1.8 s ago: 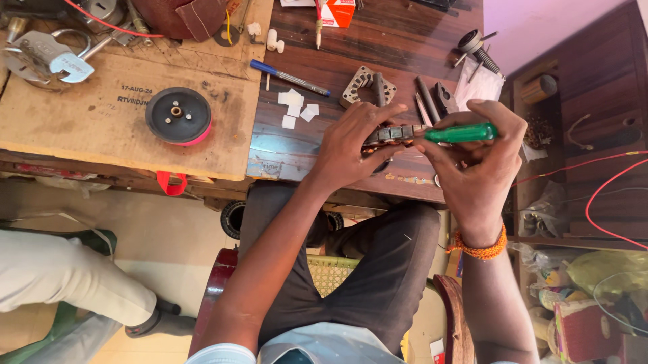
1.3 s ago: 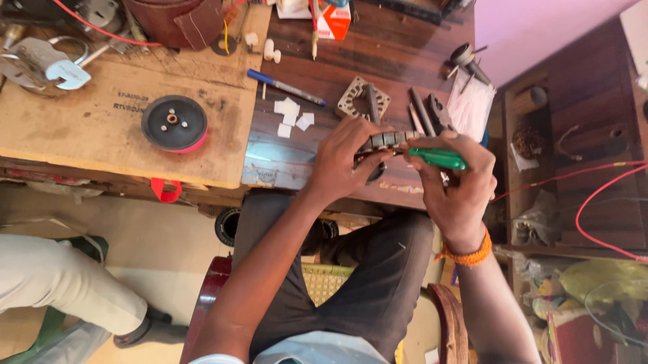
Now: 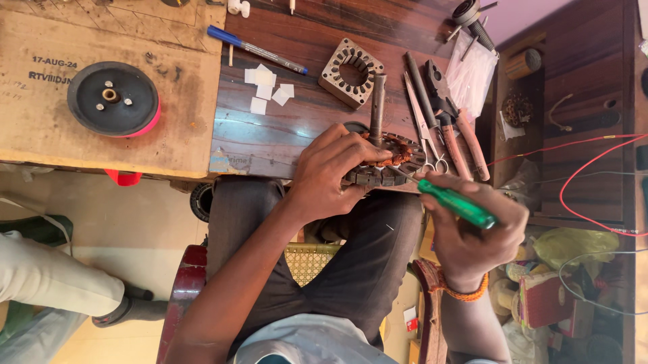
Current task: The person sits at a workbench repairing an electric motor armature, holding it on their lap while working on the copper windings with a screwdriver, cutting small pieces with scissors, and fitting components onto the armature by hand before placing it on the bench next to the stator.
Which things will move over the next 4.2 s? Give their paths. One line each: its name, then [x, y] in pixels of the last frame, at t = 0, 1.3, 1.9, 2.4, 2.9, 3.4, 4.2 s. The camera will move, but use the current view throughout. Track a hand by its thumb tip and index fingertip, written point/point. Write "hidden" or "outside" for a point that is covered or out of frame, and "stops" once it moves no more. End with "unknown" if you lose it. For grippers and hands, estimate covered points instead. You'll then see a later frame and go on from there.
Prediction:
motor armature with copper windings: [383, 165] [347, 126] [356, 114] [352, 109] [350, 106] [345, 98] [347, 107]
green-handled screwdriver: [446, 197] [438, 146] [425, 114] [422, 130] [429, 108] [412, 116] [426, 121]
left hand: [366, 183]/[385, 152] [345, 143]/[347, 107] [351, 134]/[365, 71] [348, 124]/[359, 95] [349, 119]/[355, 90] [344, 113]/[354, 83] [346, 121]/[350, 90]
right hand: [427, 189]/[475, 190] [419, 140]/[464, 136] [406, 114]/[446, 72] [403, 125]/[450, 107] [413, 114]/[467, 77] [392, 116]/[445, 99] [416, 114]/[462, 99]

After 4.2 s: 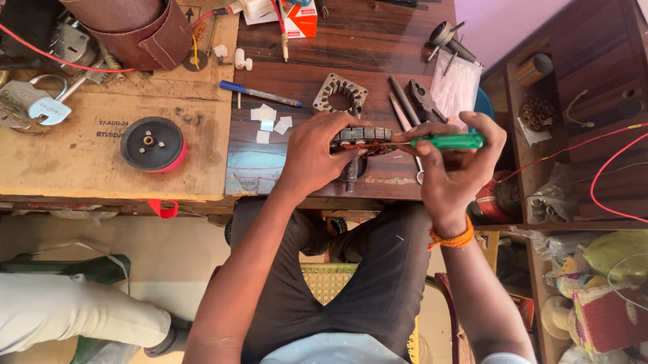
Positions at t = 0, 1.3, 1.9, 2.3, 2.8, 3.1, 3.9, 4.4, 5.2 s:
motor armature with copper windings: [362, 140] [369, 141] [380, 151] [372, 149] [370, 149] [367, 151] [373, 147] [367, 137] [380, 141]
green-handled screwdriver: [433, 143] hidden [371, 125] [371, 125] [371, 125] [371, 125] [371, 125] [371, 125] [480, 101]
left hand: [363, 152]/[362, 124] [368, 141]/[356, 123] [380, 157]/[369, 132] [373, 157]/[367, 131] [373, 159]/[370, 133] [371, 166]/[367, 138] [373, 158]/[364, 131] [359, 148]/[344, 121] [376, 152]/[367, 120]
right hand: [423, 137]/[463, 119] [379, 174]/[386, 170] [390, 175]/[397, 172] [370, 157]/[386, 122] [379, 166]/[388, 133] [381, 162]/[384, 133] [386, 156]/[397, 143] [381, 121]/[377, 106] [475, 107]/[506, 67]

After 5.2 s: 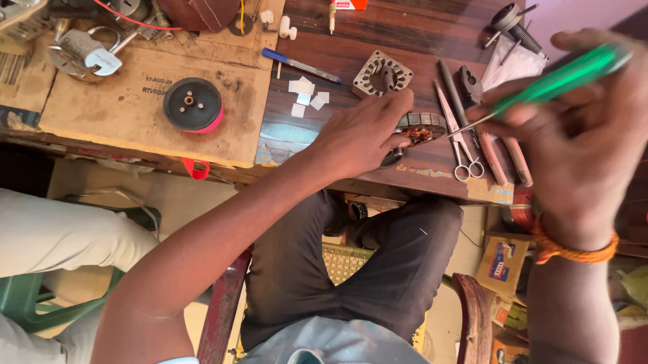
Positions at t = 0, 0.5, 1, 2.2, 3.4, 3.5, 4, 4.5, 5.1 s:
green-handled screwdriver: [532, 93] [451, 109] [446, 118] [491, 113] [496, 162] [493, 153] [443, 118] [421, 111] [421, 111]
left hand: [405, 142]/[400, 106] [407, 148]/[409, 111] [413, 138]/[405, 105] [415, 147]/[414, 86] [420, 153]/[405, 72] [421, 153]/[403, 71] [417, 156]/[411, 81] [410, 147]/[404, 124] [409, 149]/[398, 121]
right hand: [524, 101]/[569, 58] [432, 117]/[490, 76] [436, 121]/[477, 82] [487, 128]/[545, 73] [491, 161]/[468, 150] [487, 160]/[502, 127] [465, 114]/[477, 79] [428, 149]/[427, 121] [422, 149]/[425, 117]

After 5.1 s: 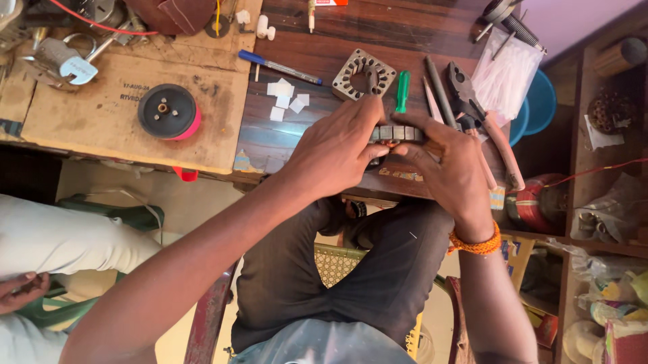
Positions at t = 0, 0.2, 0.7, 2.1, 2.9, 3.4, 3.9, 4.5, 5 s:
motor armature with copper windings: [391, 136] [391, 134] [393, 134] [374, 114] stops
steel scissors: [433, 107] [433, 107] [433, 107] [433, 107] [439, 179] [397, 231] [383, 231] [395, 227] [391, 234]
small white insulation paper piece: [297, 105] [297, 105] [297, 105] [295, 105] [339, 150] [370, 183] [378, 196] [377, 176] [379, 195]
left hand: [384, 149]/[370, 120] [383, 147]/[370, 118] [383, 149]/[377, 112] [303, 129]/[303, 111] [275, 181]/[284, 171] [365, 178]/[369, 172] [377, 190]/[376, 188] [370, 179]/[371, 175] [372, 191]/[374, 184]
right hand: [398, 149]/[401, 116] [393, 148]/[424, 115] [411, 165]/[404, 139] [523, 196]/[513, 186] [447, 217]/[484, 174] [378, 274]/[375, 240] [372, 282]/[362, 250] [379, 275]/[376, 252] [373, 285]/[367, 253]

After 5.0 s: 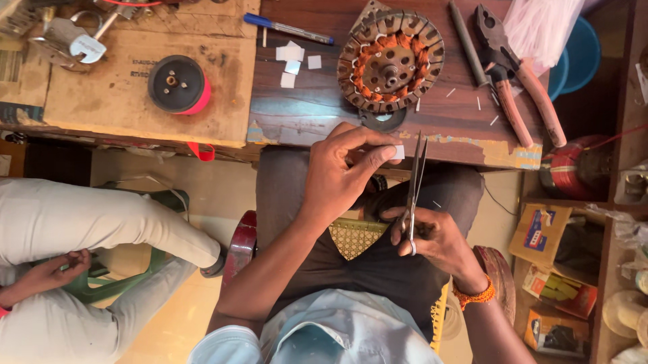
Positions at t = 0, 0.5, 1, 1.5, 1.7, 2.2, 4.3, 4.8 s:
steel scissors: [413, 197] [411, 202] [454, 177] [477, 89] [440, 67] stops
small white insulation paper piece: [398, 153] [406, 166] [407, 132] [405, 155] [413, 134] [418, 118] hidden hidden
left hand: [391, 150]/[393, 142] [403, 163]/[402, 159] [400, 136]/[396, 131] [395, 158]/[399, 145] [407, 141]/[405, 131] [408, 128]/[407, 115] [470, 101]/[472, 67] [475, 105]/[474, 72]
right hand: [395, 250]/[388, 219] [398, 262]/[388, 227] [437, 224]/[433, 201] [485, 97]/[497, 82] [450, 119]/[447, 100] [429, 121]/[434, 110] unknown

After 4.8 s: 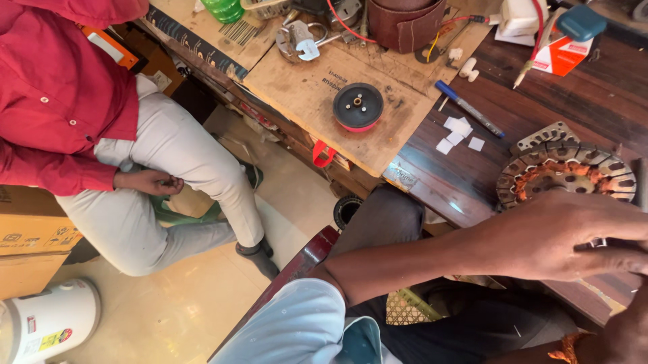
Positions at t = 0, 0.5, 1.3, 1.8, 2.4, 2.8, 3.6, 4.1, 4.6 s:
motor armature with copper windings: [567, 180] [567, 180] [567, 180] [567, 180] [567, 180] [564, 186] [575, 211] [582, 215] [589, 216]
small white insulation paper piece: hidden hidden [579, 252] [563, 263] [587, 251] outside [597, 225] [597, 231] [595, 225]
left hand: [637, 271]/outside [639, 291]/[632, 279] [569, 266]/[592, 243] [565, 266]/[566, 246] [577, 255]/[583, 230] [585, 188]/[599, 134] [575, 218]/[599, 185] [573, 225]/[581, 189] [568, 225]/[575, 187]

